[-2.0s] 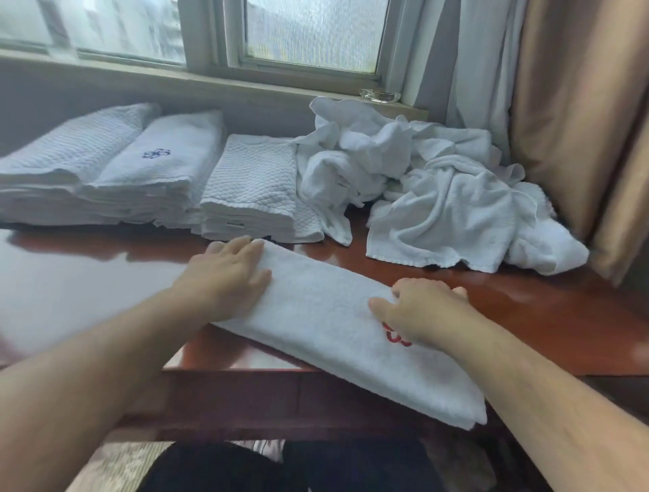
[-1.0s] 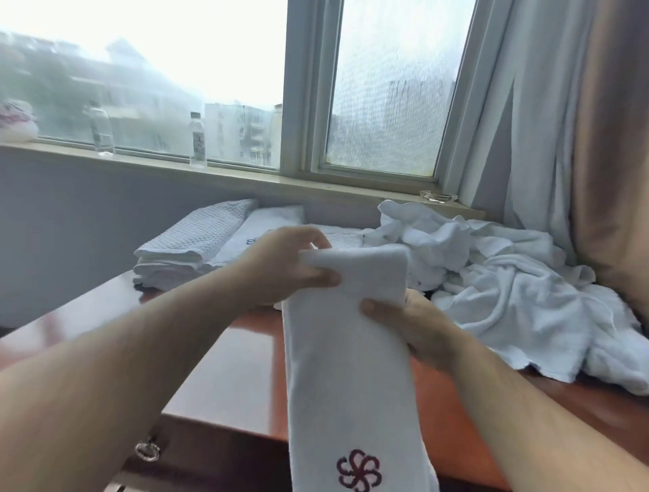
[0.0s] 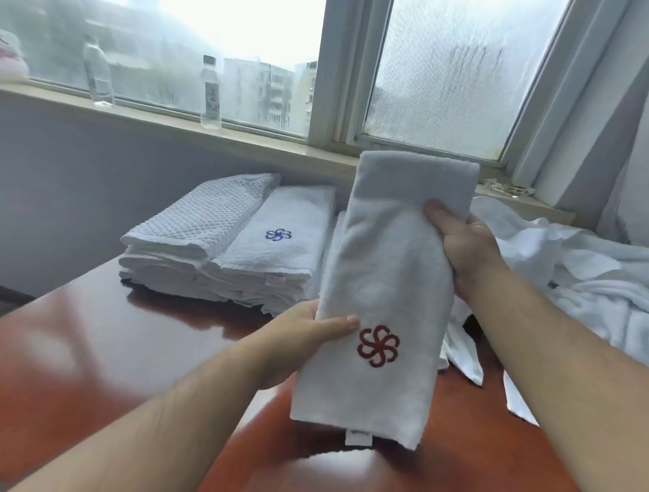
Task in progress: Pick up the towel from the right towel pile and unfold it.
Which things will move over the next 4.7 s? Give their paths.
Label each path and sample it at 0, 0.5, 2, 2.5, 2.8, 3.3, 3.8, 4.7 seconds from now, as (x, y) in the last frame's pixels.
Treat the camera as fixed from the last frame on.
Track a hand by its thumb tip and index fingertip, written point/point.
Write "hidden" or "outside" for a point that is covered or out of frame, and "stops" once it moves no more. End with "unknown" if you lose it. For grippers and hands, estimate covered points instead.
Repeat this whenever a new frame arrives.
white towel with red flower logo: (390, 294) (371, 246) (366, 256) stops
white towel with blue flower logo: (470, 288) (470, 288) (470, 288) (470, 288) (470, 288) (470, 288) (511, 313) (539, 353)
left hand: (356, 322)/(363, 320) (351, 243)/(355, 253) (366, 289)/(335, 251) (445, 369)/(452, 336) (490, 358)/(493, 327) (476, 343)/(469, 296) (527, 363)/(540, 337) (547, 354)/(533, 378)
right hand: (425, 202)/(418, 208) (387, 187)/(384, 205) (388, 275)/(385, 263) (535, 357)/(515, 373) (560, 355)/(541, 374) (565, 353)/(545, 355) (588, 347)/(552, 345) (596, 339)/(577, 336)

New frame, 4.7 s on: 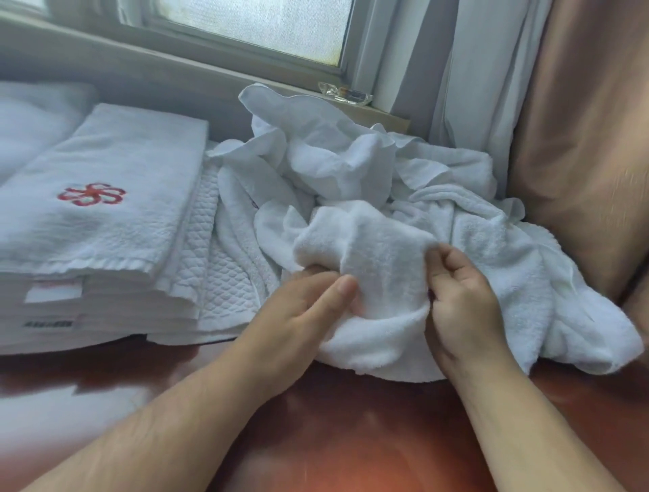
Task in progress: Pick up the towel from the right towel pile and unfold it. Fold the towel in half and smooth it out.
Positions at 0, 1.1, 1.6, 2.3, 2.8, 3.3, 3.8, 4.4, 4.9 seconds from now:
white towel with blue flower logo: (365, 279) (364, 325) (362, 359) (348, 361) (283, 437) (200, 480) outside (217, 336) outside
left hand: (357, 280)/(354, 315) (302, 235)/(326, 237) (325, 340)/(378, 319) (310, 274)/(327, 251) (200, 419)/(193, 436) unknown
right hand: (423, 248)/(404, 248) (408, 340)/(384, 312) (418, 254)/(382, 272) (389, 265)/(399, 271) (437, 278)/(397, 290) (589, 209)/(524, 259) (438, 193)/(367, 401) (472, 88)/outside (414, 378)/(353, 352)

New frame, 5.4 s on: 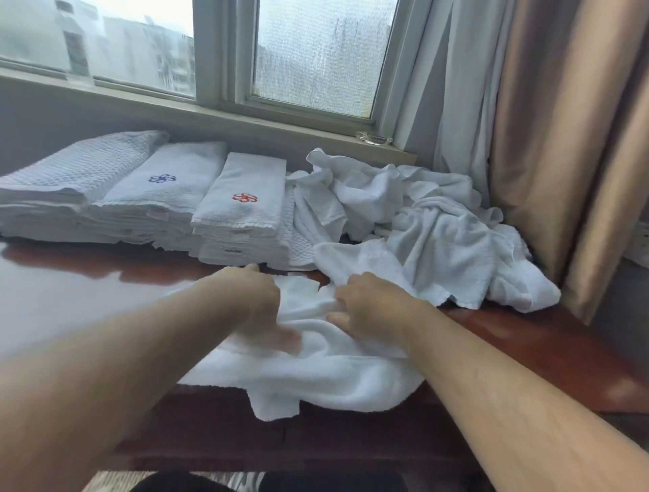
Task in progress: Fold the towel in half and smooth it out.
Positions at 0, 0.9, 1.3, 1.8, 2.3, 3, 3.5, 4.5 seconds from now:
white towel with blue flower logo: (309, 350) (252, 365) (260, 372) (278, 380) (262, 386) (293, 380) (290, 370) (293, 363)
left hand: (309, 336)/(261, 320) (202, 278)/(204, 271) (260, 309)/(235, 262) (333, 338)/(324, 298) (316, 322)/(303, 306) (334, 323)/(344, 296) (334, 321)/(346, 301) (336, 308)/(333, 291)
right hand: (325, 313)/(346, 306) (311, 292)/(346, 280) (375, 296)/(367, 285) (413, 299)/(420, 323) (351, 294)/(365, 305) (519, 307)/(531, 321) (388, 264)/(393, 295) (457, 281)/(471, 249)

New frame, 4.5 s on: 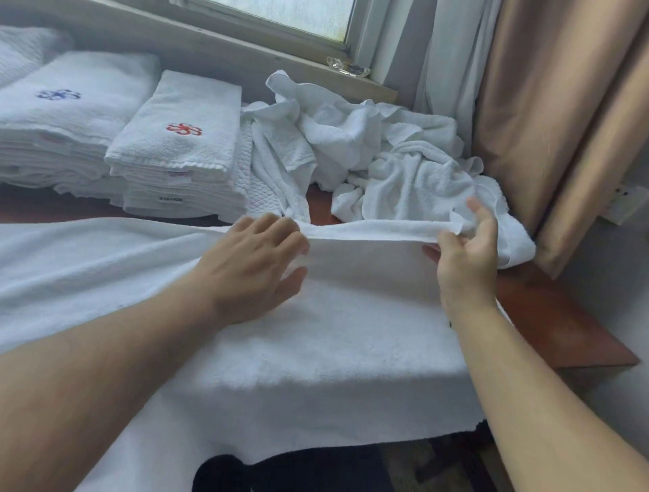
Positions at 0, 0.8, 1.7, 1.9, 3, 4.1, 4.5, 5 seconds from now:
white towel with blue flower logo: (253, 335) (285, 340) (299, 357) (301, 355) (290, 348) (256, 347) (256, 326) (236, 353)
left hand: (305, 270)/(302, 250) (330, 251)/(322, 249) (328, 287)/(326, 277) (331, 289)/(330, 280) (363, 310)/(322, 299) (150, 260)/(142, 229) (47, 257)/(29, 244) outside
right hand: (443, 237)/(463, 200) (464, 250)/(454, 240) (466, 267)/(458, 272) (457, 265)/(447, 279) (454, 265)/(447, 283) (250, 268)/(249, 255) (54, 344)/(65, 293) (89, 258)/(120, 250)

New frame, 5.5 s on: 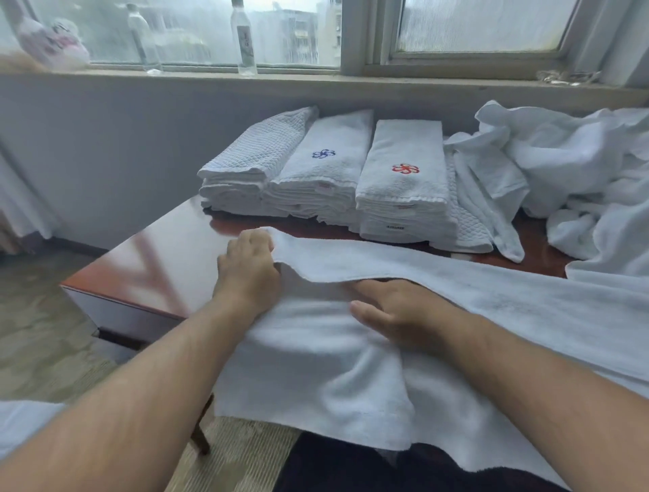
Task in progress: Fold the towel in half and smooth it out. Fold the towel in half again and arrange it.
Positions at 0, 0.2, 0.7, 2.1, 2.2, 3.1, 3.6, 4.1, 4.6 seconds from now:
white towel with blue flower logo: (436, 360) (430, 352) (428, 340) (424, 338) (419, 329) (436, 330) (448, 332) (454, 328) (489, 358)
left hand: (262, 264)/(268, 252) (245, 257)/(261, 247) (238, 262)/(255, 262) (509, 326)/(494, 283) (568, 327)/(560, 289) (633, 367)/(618, 324) (620, 366)/(611, 320) (627, 369)/(607, 340) outside
right hand: (347, 303)/(341, 287) (352, 292)/(345, 266) (335, 303)/(324, 278) (642, 341)/(648, 318) outside outside outside outside outside

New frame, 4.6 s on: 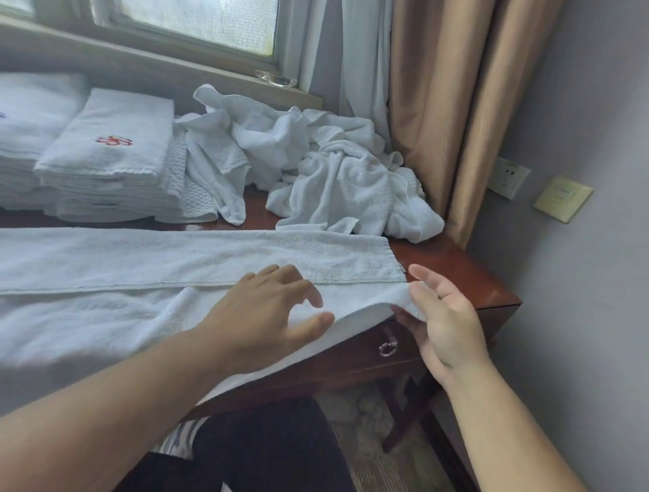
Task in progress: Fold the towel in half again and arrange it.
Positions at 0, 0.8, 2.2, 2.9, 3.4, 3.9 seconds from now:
white towel with blue flower logo: (172, 304) (261, 272) (148, 271) (85, 285) (51, 265) (108, 276)
left hand: (332, 312)/(323, 307) (306, 216)/(280, 227) outside outside outside outside
right hand: (406, 285)/(408, 267) (387, 233)/(396, 251) (14, 402)/(25, 340) outside outside (25, 234)/(65, 240)

